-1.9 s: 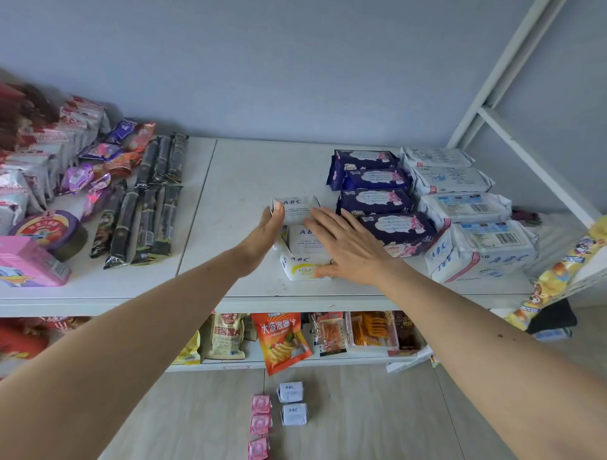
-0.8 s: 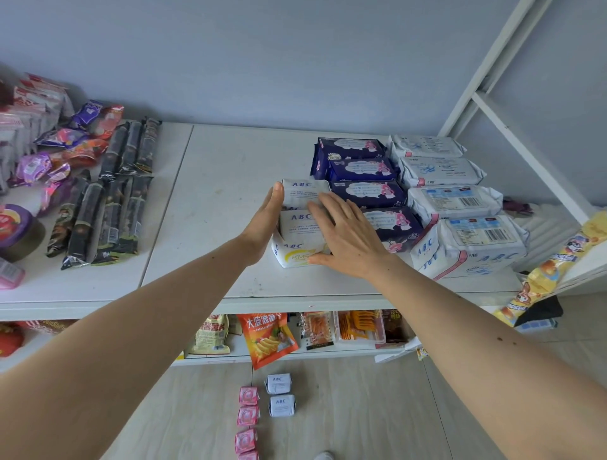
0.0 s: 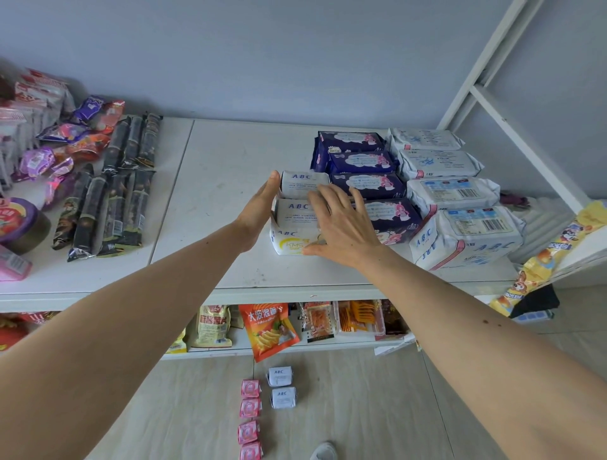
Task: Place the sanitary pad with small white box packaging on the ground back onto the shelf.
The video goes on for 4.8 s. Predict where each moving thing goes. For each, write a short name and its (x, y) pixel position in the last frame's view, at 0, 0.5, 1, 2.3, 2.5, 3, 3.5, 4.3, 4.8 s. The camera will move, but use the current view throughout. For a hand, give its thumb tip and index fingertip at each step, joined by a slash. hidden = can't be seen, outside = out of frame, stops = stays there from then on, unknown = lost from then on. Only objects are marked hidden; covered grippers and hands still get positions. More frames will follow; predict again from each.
small white ABC pad pack: (280, 377) (280, 377) (280, 377) (280, 377) (282, 380) (285, 382) (298, 391) (290, 324) (211, 170)
small white ABC pad pack: (284, 397) (284, 397) (284, 397) (284, 397) (291, 408) (302, 420) (321, 433) (342, 391) (254, 237)
left hand: (277, 174)/(294, 178) (263, 220)/(259, 214) (247, 346)/(252, 331) (280, 381)/(281, 372) (280, 383)/(282, 370) (282, 388)/(284, 368) (293, 396)/(295, 369) (282, 331)/(289, 280) (202, 169)/(213, 129)
right hand: (302, 251)/(313, 192) (326, 282)/(332, 247) (306, 372)/(308, 349) (288, 414)/(287, 392) (298, 417)/(296, 401) (311, 428)/(307, 411) (333, 446)/(326, 414) (371, 406)/(354, 348) (274, 253)/(271, 202)

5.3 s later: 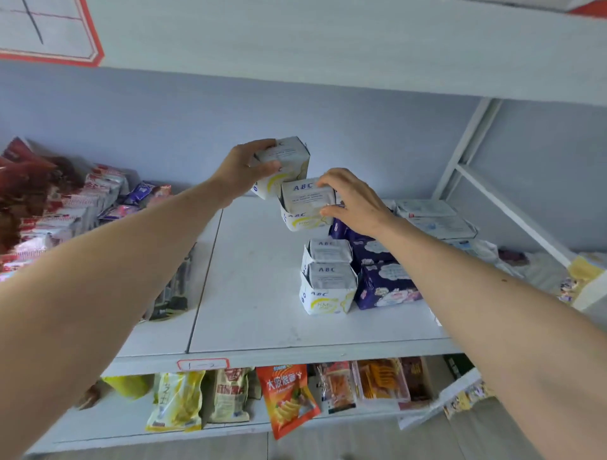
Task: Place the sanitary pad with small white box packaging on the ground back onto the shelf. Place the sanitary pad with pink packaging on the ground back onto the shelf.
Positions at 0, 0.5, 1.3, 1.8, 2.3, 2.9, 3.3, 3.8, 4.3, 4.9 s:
small white ABC pad pack: (282, 166) (291, 195) (307, 210) (307, 209) (314, 210) stops
small white ABC pad pack: (308, 203) (314, 222) (316, 229) stops
left hand: (278, 164)/(277, 144) (291, 194)/(286, 179) (298, 200)/(295, 198) (297, 202)/(303, 213) (304, 192)/(294, 202) (292, 255)/(288, 250) (297, 329)/(300, 309) outside/(274, 459) outside outside
right hand: (324, 212)/(320, 189) (326, 224)/(322, 209) (326, 224)/(325, 221) (319, 214)/(326, 222) (332, 214)/(329, 209) (336, 263)/(336, 253) (347, 334)/(341, 320) outside outside outside

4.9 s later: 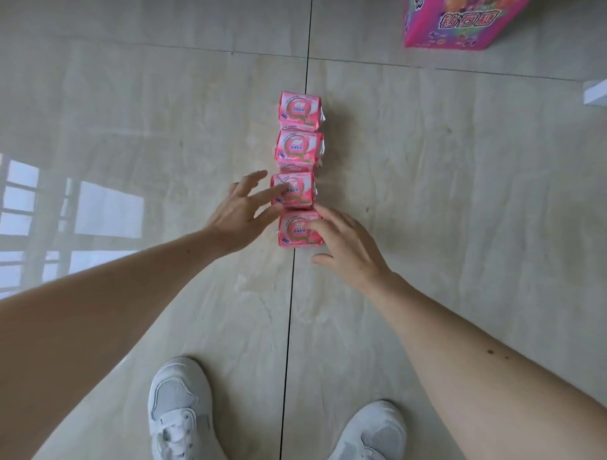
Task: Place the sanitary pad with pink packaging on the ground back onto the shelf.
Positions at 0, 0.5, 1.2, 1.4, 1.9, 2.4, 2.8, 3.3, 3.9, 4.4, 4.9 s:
small pink pad pack: (300, 229) (338, 235) (575, 97) hidden hidden hidden hidden hidden hidden hidden hidden
small pink pad pack: (293, 189) (295, 193) (302, 137) hidden hidden hidden hidden hidden hidden hidden hidden
left hand: (283, 203)/(287, 185) (284, 212)/(287, 189) (282, 118)/(307, 75) unknown
right hand: (316, 265)/(314, 231) (349, 252)/(350, 232) (492, 183)/(481, 133) unknown

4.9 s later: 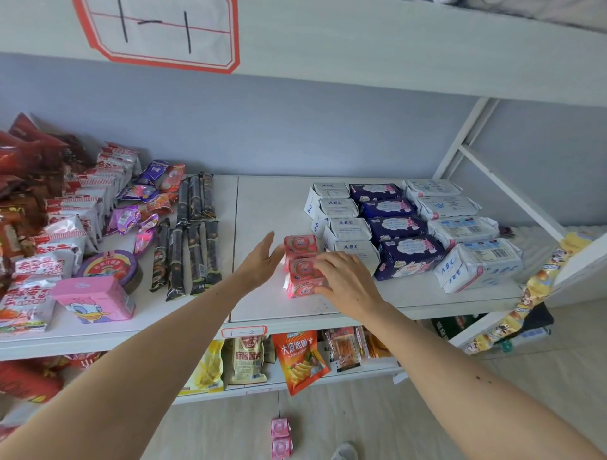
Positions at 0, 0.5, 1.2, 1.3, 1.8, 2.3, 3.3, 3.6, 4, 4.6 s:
small pink pad pack: (281, 448) (281, 448) (281, 448) (281, 448) (281, 448) (294, 451) (309, 458) (324, 445) (336, 420) (268, 269)
small pink pad pack: (280, 428) (280, 428) (280, 428) (280, 428) (280, 428) (279, 430) (284, 433) (287, 422) (302, 378) (242, 236)
left hand: (285, 244)/(274, 233) (284, 308)/(285, 300) (272, 458)/(273, 451) (268, 459)/(268, 454) (274, 440)/(273, 426) (276, 436)/(277, 421) (284, 438)/(281, 414) (291, 427)/(283, 395) (306, 391)/(289, 340) (245, 239)/(233, 217)
right hand: (314, 288)/(315, 263) (324, 349)/(324, 340) (313, 449)/(312, 443) (307, 451)/(306, 444) outside/(282, 446) outside/(298, 450) outside/(315, 452) (335, 457)/(331, 440) (355, 432)/(345, 405) (279, 276)/(273, 258)

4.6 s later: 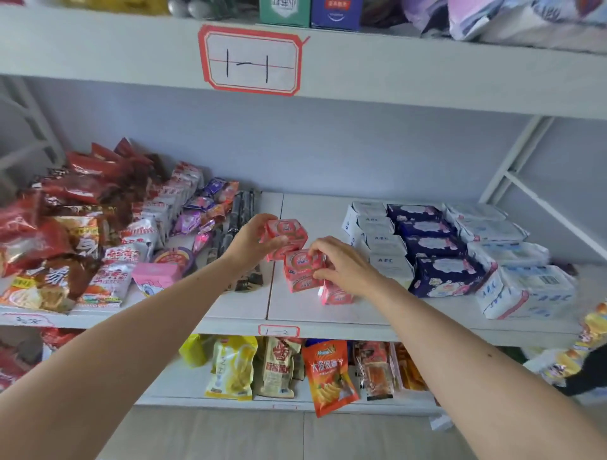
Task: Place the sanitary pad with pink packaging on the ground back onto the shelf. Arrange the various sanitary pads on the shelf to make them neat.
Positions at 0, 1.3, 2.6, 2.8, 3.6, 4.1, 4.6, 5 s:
small pink pad pack: (304, 269) (312, 245) (339, 240) (339, 240) (333, 238) stops
small pink pad pack: (285, 237) (299, 227) (335, 224) stops
large white ABC pad pack: (526, 291) (526, 291) (526, 291) (526, 291) (526, 291) (526, 291) (520, 292) (508, 295)
left hand: (287, 239)/(278, 221) (298, 223)/(284, 215) (336, 216)/(335, 224) (338, 216)/(337, 223) (333, 238)/(335, 243) (365, 208)/(353, 204) (480, 213)/(454, 201) (497, 205)/(478, 196)
right hand: (314, 275)/(310, 258) (320, 228)/(313, 230) (355, 219)/(351, 224) (355, 219)/(350, 222) (381, 239)/(376, 241) (439, 249)/(438, 241) (518, 309)/(524, 259) (524, 314)/(522, 254)

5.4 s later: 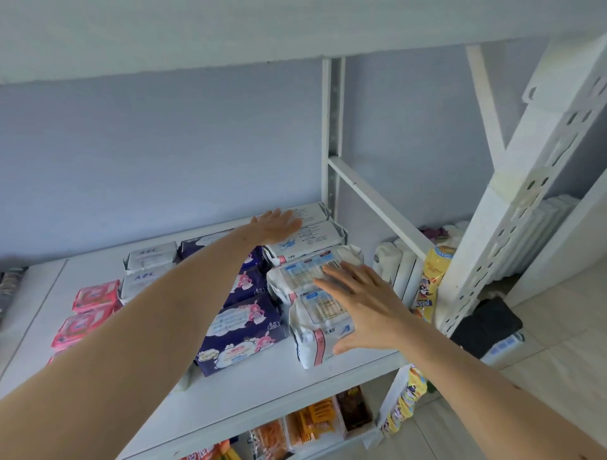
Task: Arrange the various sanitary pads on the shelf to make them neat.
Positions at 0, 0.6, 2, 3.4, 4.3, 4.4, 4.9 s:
large white ABC pad pack: (327, 322) (322, 304) (316, 300) (292, 303) stops
dark purple pad pack: (240, 334) (240, 334) (240, 334) (224, 337) (219, 338) (218, 338) (233, 333)
left hand: (300, 221)/(291, 212) (307, 213)/(302, 211) (300, 219)/(298, 207) (232, 240)/(223, 234) (235, 242)/(232, 228) (233, 245)/(230, 227) (254, 278)/(249, 247)
right hand: (330, 348)/(316, 273) (320, 327)/(315, 260) (316, 330)/(313, 263) (231, 352)/(231, 299) (224, 365)/(230, 299) (227, 374)/(230, 304) (295, 275)/(313, 245)

